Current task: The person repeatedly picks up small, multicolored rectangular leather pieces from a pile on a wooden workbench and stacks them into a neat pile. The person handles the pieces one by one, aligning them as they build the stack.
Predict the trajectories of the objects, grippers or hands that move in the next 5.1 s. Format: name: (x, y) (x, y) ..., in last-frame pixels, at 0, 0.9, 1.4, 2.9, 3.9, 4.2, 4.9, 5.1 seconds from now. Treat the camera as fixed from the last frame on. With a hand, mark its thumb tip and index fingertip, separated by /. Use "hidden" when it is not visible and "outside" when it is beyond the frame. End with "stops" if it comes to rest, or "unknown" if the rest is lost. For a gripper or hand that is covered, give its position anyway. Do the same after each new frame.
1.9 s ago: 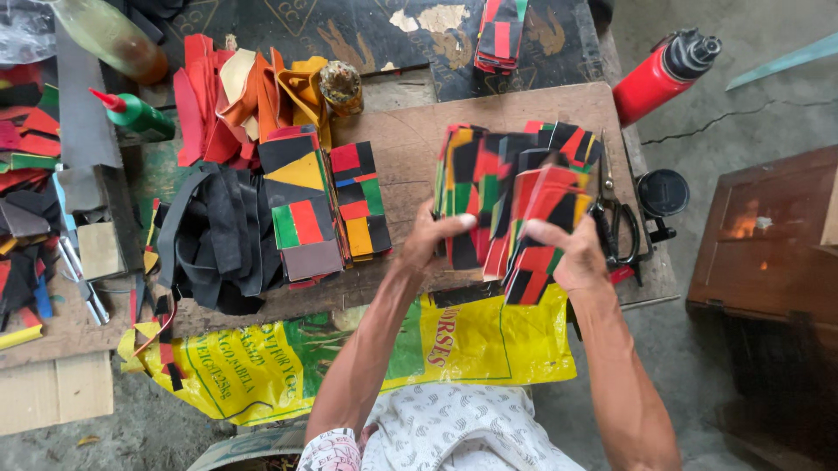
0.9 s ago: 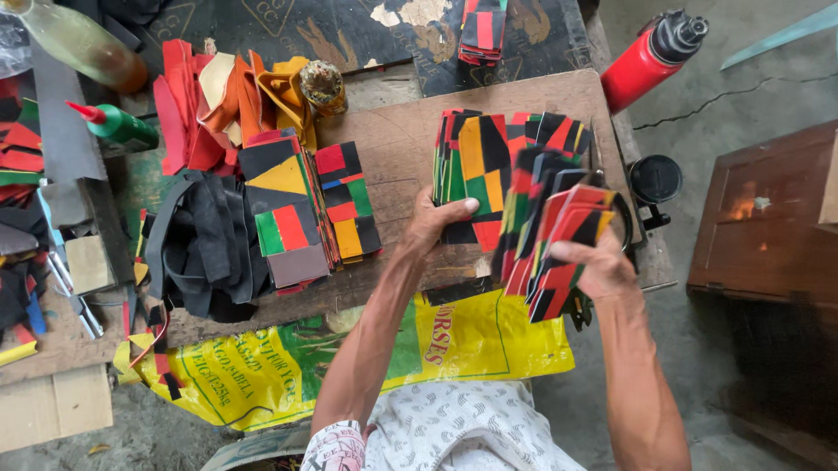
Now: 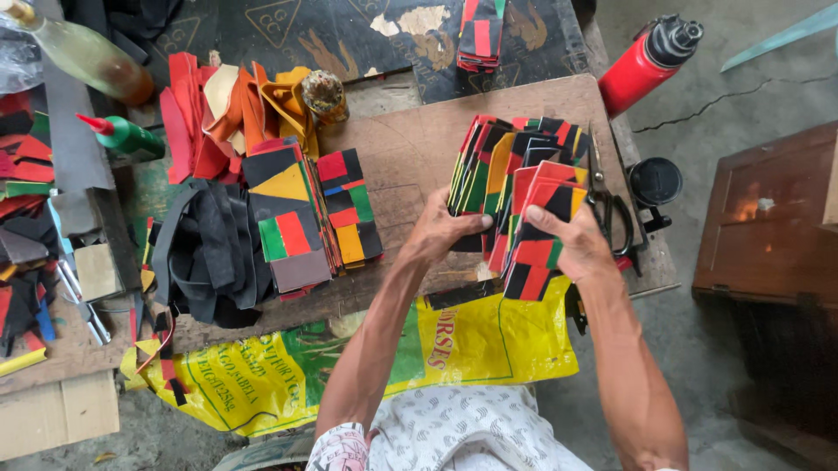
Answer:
stack of patchwork leather pieces: (534, 216) (540, 207) (530, 219) (570, 206) (561, 207) (540, 218) (515, 224) (521, 218)
left hand: (488, 219)/(486, 194) (446, 201)/(459, 194) (464, 200)/(463, 189) (436, 187)/(473, 181) (424, 187)/(453, 186) (451, 195)/(457, 192) (455, 198)/(461, 196) (431, 189)/(453, 188)
right hand: (536, 216)/(540, 183) (549, 203)/(548, 173) (531, 212)/(537, 176) (594, 194)/(584, 162) (561, 189)/(573, 156) (551, 203)/(552, 173) (516, 217)/(520, 184) (534, 209)/(533, 177)

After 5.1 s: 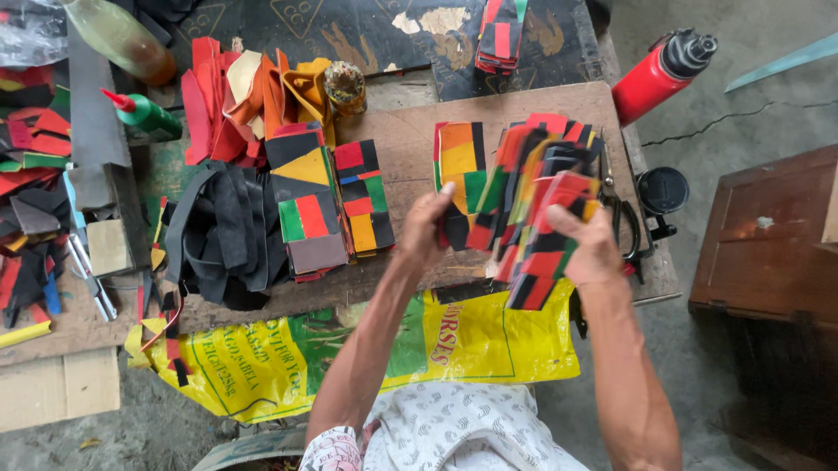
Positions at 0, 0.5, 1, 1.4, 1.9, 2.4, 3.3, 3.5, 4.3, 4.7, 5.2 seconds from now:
stack of patchwork leather pieces: (540, 220) (625, 236) (633, 259) (618, 263) (528, 281) (466, 241) (441, 94) (434, 91) stops
orange, yellow and green patchwork piece: (460, 177) (475, 186) (479, 184) (490, 189) (486, 162) stops
red-ended black patchwork piece: hidden hidden hidden hidden hidden hidden (544, 158) (544, 158) (560, 155) (566, 160) (551, 169)
left hand: (452, 187)/(473, 188) (455, 191)/(462, 190) (455, 194)/(459, 188) (469, 195)/(466, 190) (470, 251)/(482, 243) (481, 286)/(454, 242) (443, 134)/(420, 100) (436, 129)/(411, 97) (429, 134)/(408, 102) stops
right hand: (554, 211)/(552, 181) (667, 239)/(651, 205) (676, 263)/(627, 221) (656, 259)/(630, 233) (546, 276)/(548, 249) (481, 244)/(470, 223) (578, 160)/(583, 150) (567, 155)/(577, 139) (580, 140)/(582, 121) (585, 141)/(586, 121) (568, 146)/(566, 124)

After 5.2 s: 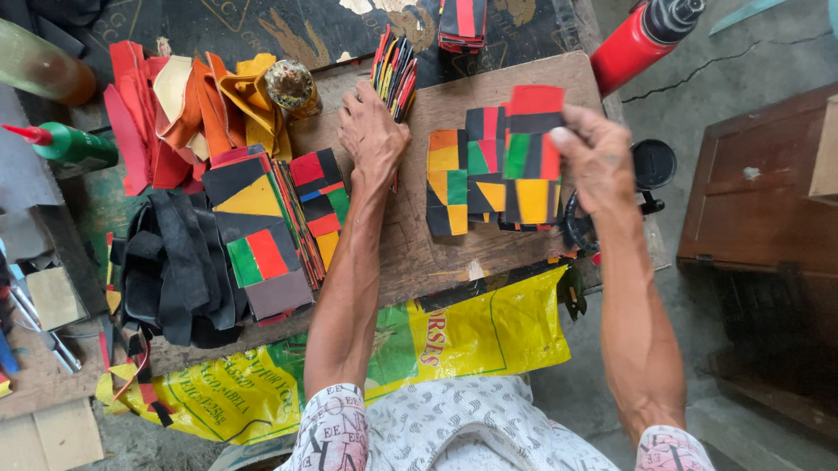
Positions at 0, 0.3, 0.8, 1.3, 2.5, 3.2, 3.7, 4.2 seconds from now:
red-ended black patchwork piece: (534, 154) (460, 182) (460, 182) hidden hidden hidden hidden hidden
patchwork piece with grey patch: hidden hidden (552, 157) (552, 157) (586, 137) (492, 144) (479, 156) (479, 156)
right hand: (551, 134)/(547, 107) (547, 160)/(577, 128) (572, 168)/(623, 127) (472, 181)/(513, 134) (590, 160)/(598, 141) (554, 148)/(556, 129) (552, 177)/(571, 150) (636, 144)/(649, 123)

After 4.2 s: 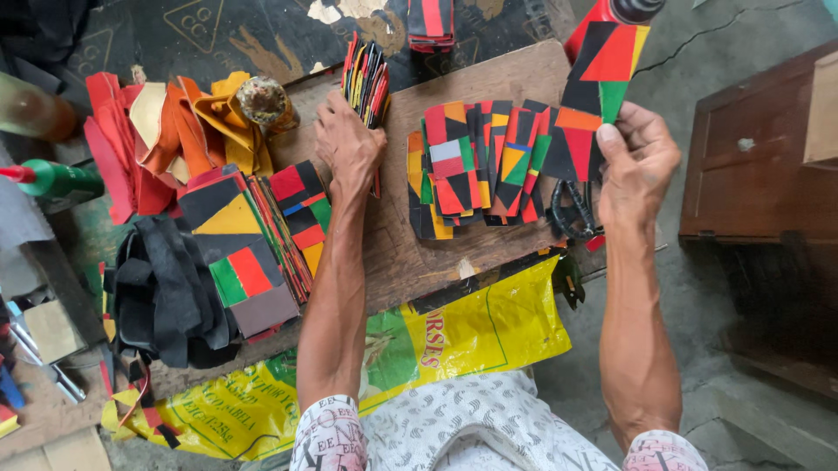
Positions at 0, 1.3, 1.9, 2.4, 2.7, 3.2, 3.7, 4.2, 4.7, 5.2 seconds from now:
black patchwork piece with yellow stripe: hidden (531, 152) (579, 125) (491, 151) (491, 151) (491, 151) (491, 151) (491, 151) hidden hidden
red, yellow and magenta patchwork piece: hidden hidden hidden hidden hidden hidden hidden hidden (498, 154) (571, 144)
right hand: (604, 132)/(615, 110) (544, 162)/(556, 141) (580, 137)/(584, 126) (538, 168)/(537, 156) (510, 169)/(524, 146) (521, 167)/(553, 134) (518, 171)/(534, 150) (592, 129)/(594, 110) (514, 171)/(518, 157) (590, 149)/(596, 129)

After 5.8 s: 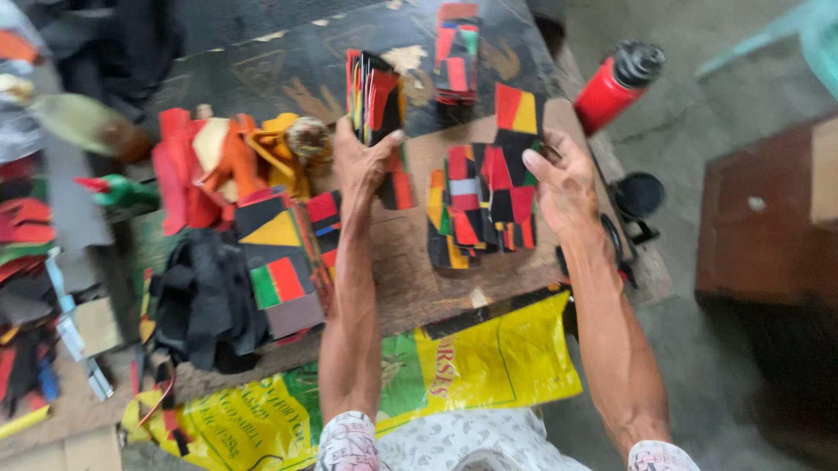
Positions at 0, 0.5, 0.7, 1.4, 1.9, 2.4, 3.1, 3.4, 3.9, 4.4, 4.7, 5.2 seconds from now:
stack of patchwork leather pieces: (377, 111) (376, 74) (381, 66) (384, 25) (406, 32) (402, 42) (411, 71) stops
pile of patchwork leather pieces: (479, 204) (479, 204) (479, 204) (479, 204) (479, 204) (479, 204) (474, 202) (478, 201) (480, 199) (498, 199) (509, 197) (533, 194)
orange, yellow and green patchwork piece: (436, 217) (436, 217) (436, 217) (436, 217) (436, 217) (436, 217) hidden hidden hidden hidden (479, 208) (478, 214)
red, yellow and magenta patchwork piece: (519, 141) (400, 86) (398, 80) (396, 30) (411, 36) (405, 42) hidden hidden hidden hidden hidden hidden
left hand: (398, 138)/(357, 118) (392, 91)/(367, 82) (398, 73)/(365, 58) (391, 33)/(356, 23) (404, 34)/(395, 44) (403, 44)/(377, 53) (424, 175)/(401, 172) (467, 199)/(446, 207) (490, 213)/(449, 174) (491, 211)/(494, 204) (480, 203)/(488, 203) (479, 197)/(486, 197)
right hand: (527, 157)/(534, 130) (403, 92)/(416, 67) (446, 83)/(450, 51) (460, 57)/(475, 35) (450, 51)/(457, 30) (445, 53)/(444, 34) (507, 201)/(519, 171) (502, 214)/(511, 182) (507, 225)/(508, 198) (517, 205)/(503, 197) (519, 212)/(522, 191) (531, 212)/(544, 189)

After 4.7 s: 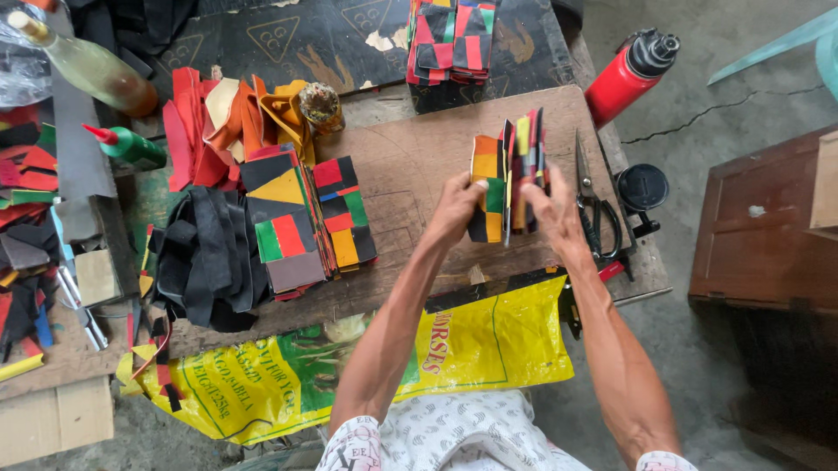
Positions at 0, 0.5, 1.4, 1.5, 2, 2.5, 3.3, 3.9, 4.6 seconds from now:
pile of patchwork leather pieces: (516, 177) (540, 176) (553, 175) (550, 178) (507, 175) (500, 206) (478, 199) (453, 226) (448, 229)
orange, yellow and green patchwork piece: (486, 188) (484, 196) (518, 179) (506, 184) hidden hidden hidden hidden hidden
left hand: (487, 178)/(494, 180) (486, 174)/(493, 176) (516, 185)/(501, 158) (511, 185)/(501, 174) (503, 197)/(485, 175) (467, 242)/(467, 178) (459, 238)/(449, 210) (453, 251)/(431, 223) (460, 257)/(425, 223)
right hand: (524, 185)/(528, 167) (536, 188)/(550, 168) (536, 196)/(569, 165) (539, 200)/(561, 179) (527, 223)/(524, 195) (504, 234)/(530, 167) (490, 220)/(497, 165) (474, 231)/(467, 212) (469, 236)/(465, 216)

